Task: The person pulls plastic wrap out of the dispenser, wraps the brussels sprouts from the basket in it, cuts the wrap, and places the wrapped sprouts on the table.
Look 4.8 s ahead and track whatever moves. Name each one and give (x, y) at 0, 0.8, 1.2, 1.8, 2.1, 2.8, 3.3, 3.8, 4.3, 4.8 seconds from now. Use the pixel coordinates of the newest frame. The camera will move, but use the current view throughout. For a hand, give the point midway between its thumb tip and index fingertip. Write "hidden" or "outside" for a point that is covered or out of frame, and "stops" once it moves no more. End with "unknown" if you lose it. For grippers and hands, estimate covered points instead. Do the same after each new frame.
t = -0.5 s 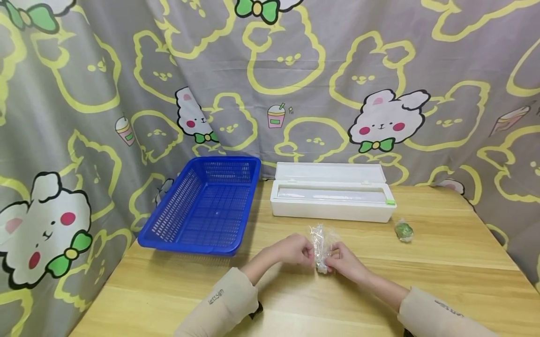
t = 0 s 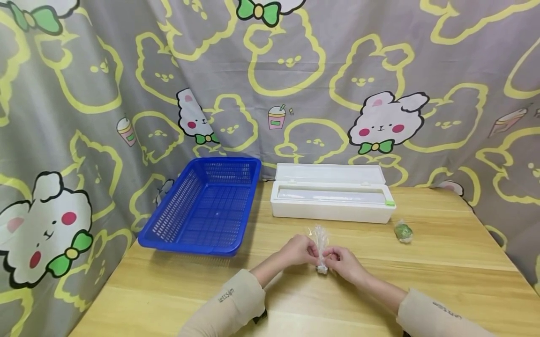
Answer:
left hand: (320, 264) (319, 263) (321, 258) (318, 250) (322, 258) (320, 263) (319, 262) (322, 269) stops

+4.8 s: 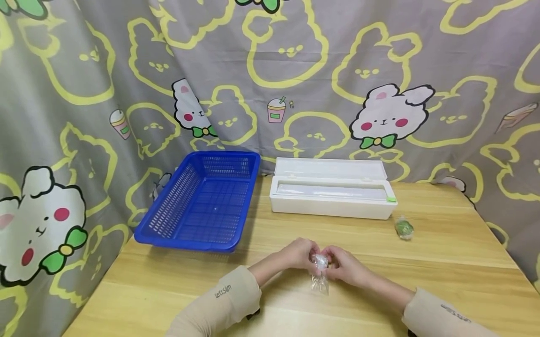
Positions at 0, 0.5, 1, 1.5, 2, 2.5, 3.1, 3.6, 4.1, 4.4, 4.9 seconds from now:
left hand: (319, 268) (321, 267) (318, 263) (319, 258) (323, 255) (321, 265) (323, 276) (322, 273) (323, 279) (320, 274) (320, 275)

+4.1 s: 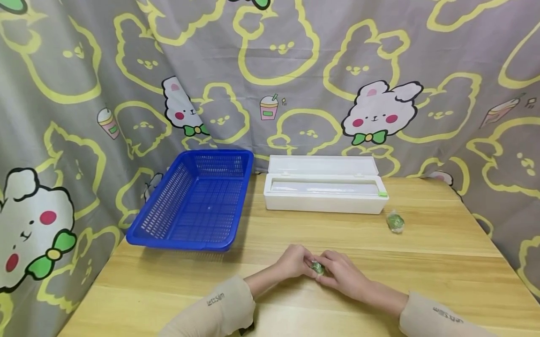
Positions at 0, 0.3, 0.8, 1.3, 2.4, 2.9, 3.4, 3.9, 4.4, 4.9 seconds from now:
brussels sprout in clear plastic wrap: (317, 267) (315, 265) (313, 264) (316, 259) (320, 261) (386, 257) (405, 240) (406, 241) hidden hidden
left hand: (318, 274) (315, 270) (315, 270) (317, 265) (289, 250) (277, 250) (275, 254) (264, 238) (241, 221) (237, 221)
right hand: (315, 270) (318, 267) (314, 270) (317, 266) (319, 265) (383, 261) (405, 244) (411, 233) (380, 230) (383, 228)

